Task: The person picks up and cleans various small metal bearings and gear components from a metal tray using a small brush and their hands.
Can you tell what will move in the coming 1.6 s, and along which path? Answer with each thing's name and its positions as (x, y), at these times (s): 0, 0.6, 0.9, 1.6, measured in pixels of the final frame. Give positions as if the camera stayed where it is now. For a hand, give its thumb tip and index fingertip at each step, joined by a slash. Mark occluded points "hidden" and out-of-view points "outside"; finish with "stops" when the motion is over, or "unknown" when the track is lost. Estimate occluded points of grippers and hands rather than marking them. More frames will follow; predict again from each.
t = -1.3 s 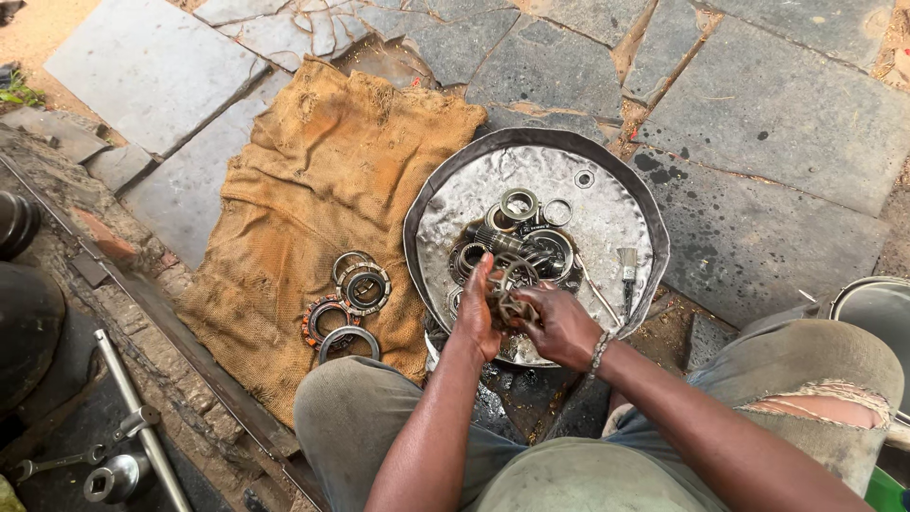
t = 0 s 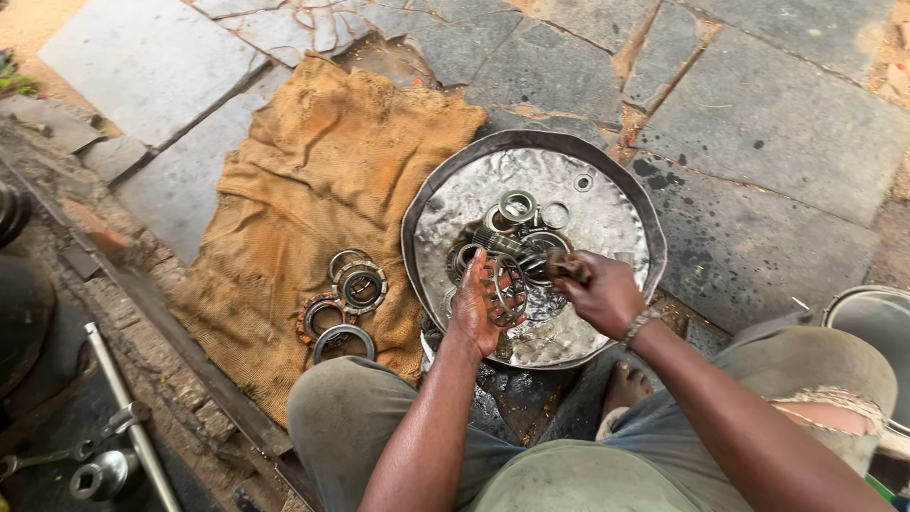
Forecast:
metal bearing cage ring: (500, 289) (497, 277) (520, 258) (512, 256)
small dark oily rag: (566, 266) (536, 293) (562, 260) (489, 284)
left hand: (476, 252)/(498, 261) (468, 255)/(468, 244) (481, 256)/(490, 258) (474, 253)/(516, 270)
right hand: (559, 281)/(556, 269) (529, 281)/(528, 295) (554, 253)/(551, 249) (503, 307)/(487, 294)

